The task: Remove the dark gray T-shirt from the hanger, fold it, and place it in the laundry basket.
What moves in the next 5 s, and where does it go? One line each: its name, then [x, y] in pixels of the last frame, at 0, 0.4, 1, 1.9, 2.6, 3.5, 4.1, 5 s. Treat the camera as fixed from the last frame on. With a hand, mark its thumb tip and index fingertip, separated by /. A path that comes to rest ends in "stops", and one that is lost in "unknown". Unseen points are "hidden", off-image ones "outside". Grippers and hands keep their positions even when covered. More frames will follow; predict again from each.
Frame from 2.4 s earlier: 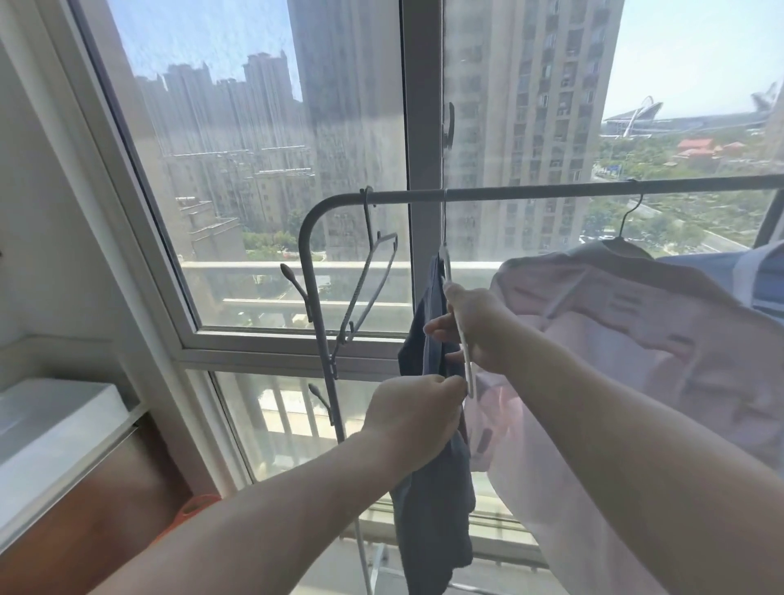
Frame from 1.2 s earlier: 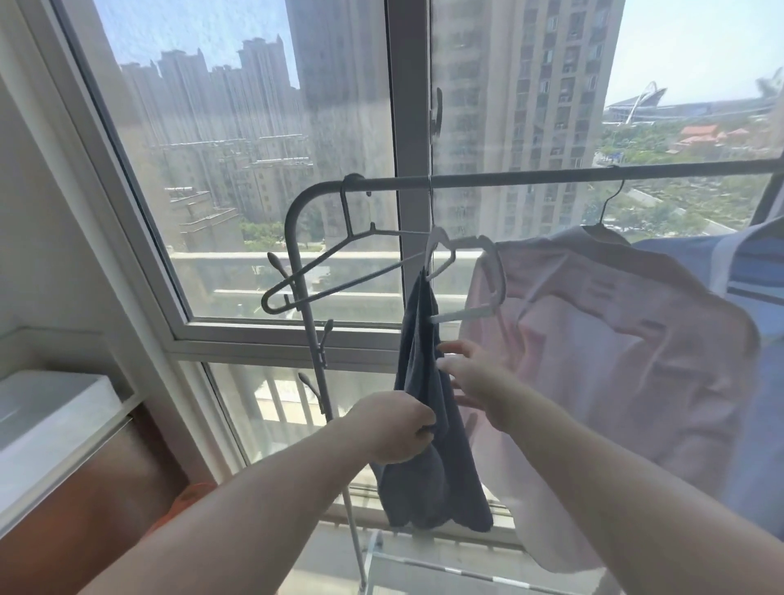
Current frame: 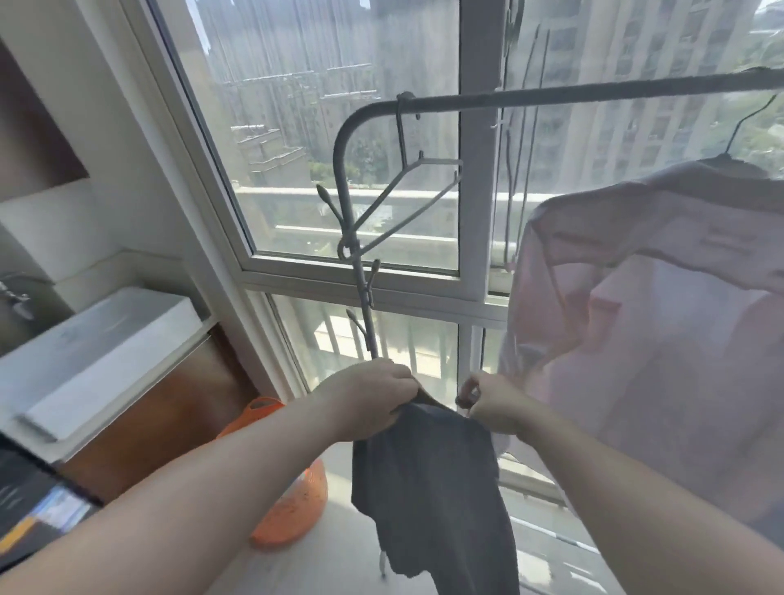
dark gray T-shirt: [439, 497] [295, 485] outside outside outside outside outside outside
left hand: [406, 398]/[403, 401] [205, 393]/[217, 406] outside outside outside outside outside outside
right hand: [480, 410]/[464, 402] [345, 411]/[336, 412] outside outside outside outside outside outside

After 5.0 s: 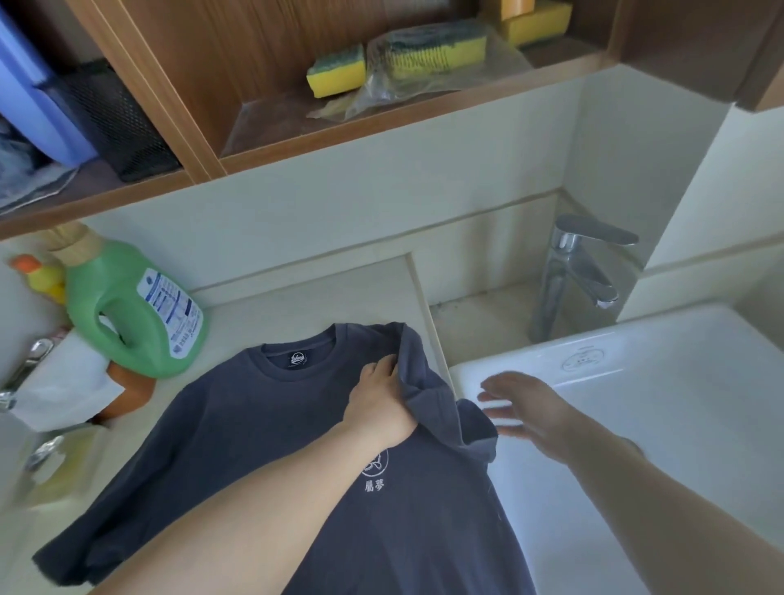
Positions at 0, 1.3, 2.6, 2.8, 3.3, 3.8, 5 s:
dark gray T-shirt: [343, 515] [348, 504] [347, 507] [345, 505] [348, 510] [350, 507] [364, 487]
left hand: [421, 394]/[408, 358] [447, 429]/[422, 348] [463, 442]/[422, 344] [463, 441]/[422, 344] [463, 440]/[422, 342] [463, 439]/[421, 341] [488, 333]/[481, 337]
right hand: [483, 385]/[480, 392] [524, 388]/[532, 408] [515, 374]/[510, 377] [523, 351]/[517, 359] [544, 357]/[520, 357] [533, 355]/[512, 369] [524, 411]/[515, 406]

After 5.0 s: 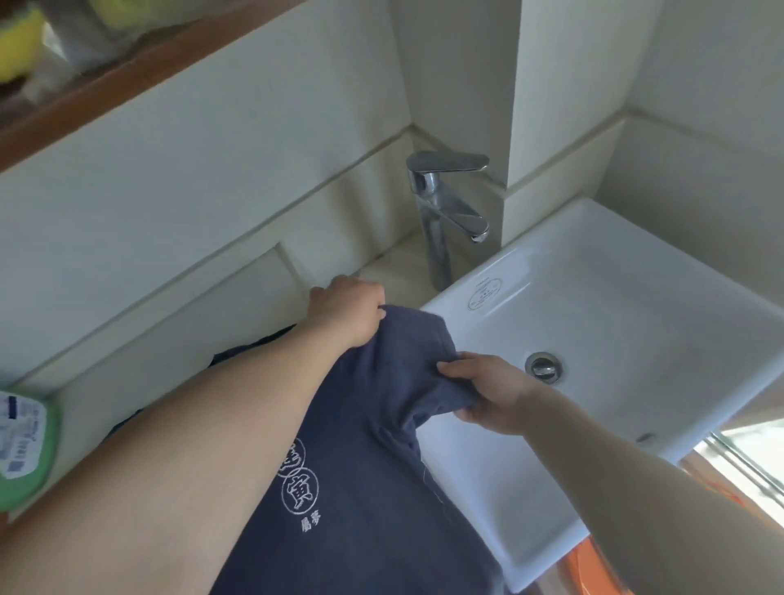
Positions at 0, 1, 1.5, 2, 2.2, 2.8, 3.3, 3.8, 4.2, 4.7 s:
dark gray T-shirt: [300, 528] outside outside [286, 589] outside [262, 559] [263, 552] [231, 563] outside outside
left hand: [382, 304]/[377, 311] [263, 456]/[254, 472] [231, 472]/[226, 440] [296, 463]/[274, 430] [263, 463]/[218, 446] [237, 428]/[182, 420] [164, 484]/[142, 475] outside outside outside
right hand: [440, 371]/[432, 367] [337, 454]/[328, 439] [396, 475]/[366, 426] [411, 451]/[382, 455] [380, 432]/[379, 438] [249, 433]/[255, 373] [249, 419]/[252, 365] outside/[50, 590] outside outside

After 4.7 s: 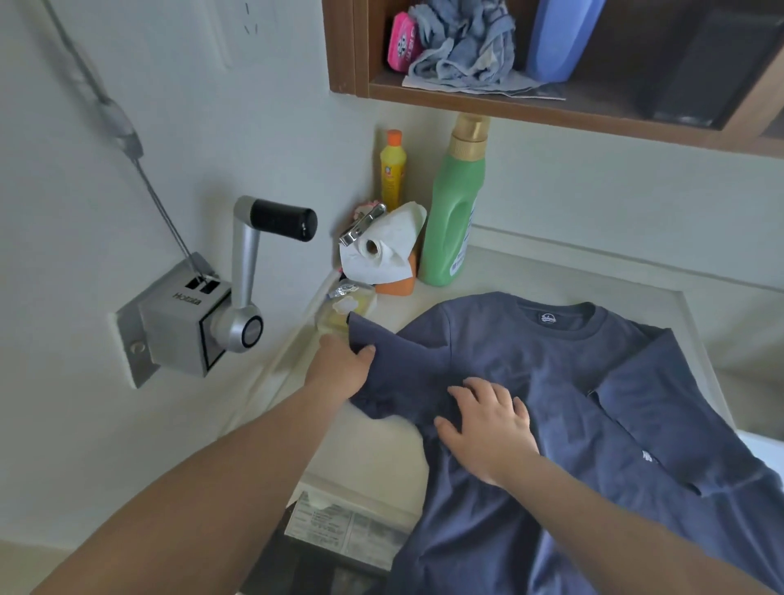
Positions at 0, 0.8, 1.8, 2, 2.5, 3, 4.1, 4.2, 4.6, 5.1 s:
dark gray T-shirt: [551, 466] [553, 452] [548, 471] [541, 459] [540, 451] [537, 454] [545, 488] [545, 489] [561, 485] [580, 528]
left hand: [376, 348]/[358, 351] [434, 303]/[442, 302] [414, 406]/[418, 381] [402, 403]/[401, 380] [394, 405]/[412, 370] [389, 420]/[402, 402] [481, 479]/[490, 432] [484, 488]/[487, 435] [424, 457]/[424, 417] [400, 500]/[388, 491]
right hand: [439, 415]/[452, 383] [454, 367]/[446, 367] [448, 312]/[456, 292] [444, 300]/[451, 306] [449, 298]/[448, 285] [501, 343]/[509, 318] [556, 380]/[535, 376] [556, 382]/[536, 373] [477, 426]/[489, 390] [522, 465]/[529, 434]

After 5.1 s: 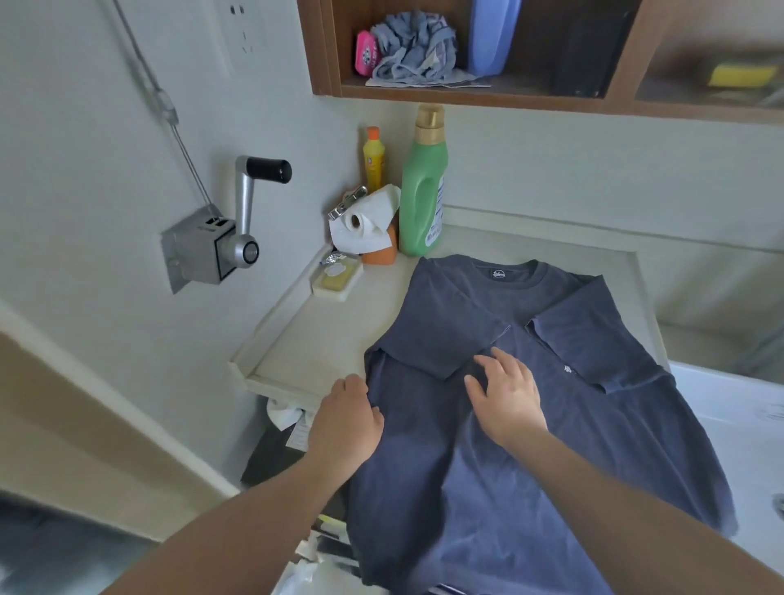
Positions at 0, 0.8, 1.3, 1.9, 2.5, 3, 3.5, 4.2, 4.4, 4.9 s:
dark gray T-shirt: [514, 417] [528, 452] [521, 459] [502, 457] [513, 451] [520, 446] [528, 461] [532, 451] stops
left hand: [372, 404]/[363, 397] [357, 486]/[358, 506] [335, 466]/[332, 472] [308, 474]/[303, 483] [488, 503]/[496, 446] [546, 529]/[562, 468] [536, 530]/[567, 468] [535, 535]/[572, 470] [534, 537]/[571, 472] [529, 537]/[572, 471]
right hand: [471, 375]/[481, 357] [724, 537]/[729, 529] [693, 541]/[706, 576] [700, 551]/[689, 551] [718, 570]/[698, 580] [675, 569]/[674, 576] [773, 572]/[760, 575] [721, 589]/outside outside/[740, 587] outside

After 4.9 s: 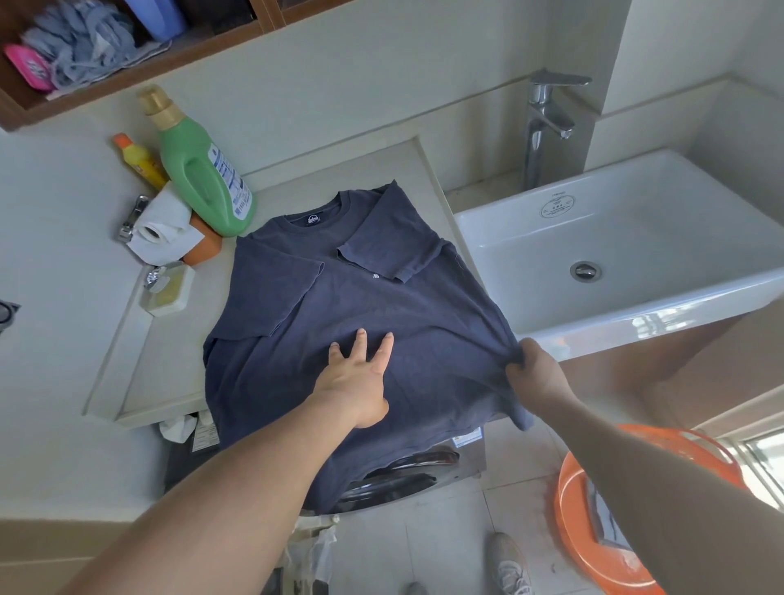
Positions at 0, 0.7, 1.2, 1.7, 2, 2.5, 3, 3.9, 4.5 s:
dark gray T-shirt: [358, 337] [361, 338] [360, 337] [352, 338] [352, 339] [352, 355] [344, 376] [343, 464] [304, 337]
left hand: [377, 395]/[389, 332] [377, 395]/[389, 332] [279, 461]/[237, 444] [272, 500]/[263, 495] [276, 510]/[275, 523] [232, 528]/[235, 529] [227, 534]/[245, 533] [216, 569]/[178, 587] [142, 289]/[145, 294]
right hand: [521, 369]/[522, 365] [539, 379]/[532, 375] [520, 417]/[519, 410] [531, 427]/[533, 425] [532, 436]/[535, 427] [530, 435]/[537, 436] [508, 428]/[481, 434] [479, 461]/[504, 469] [406, 183]/[392, 210]

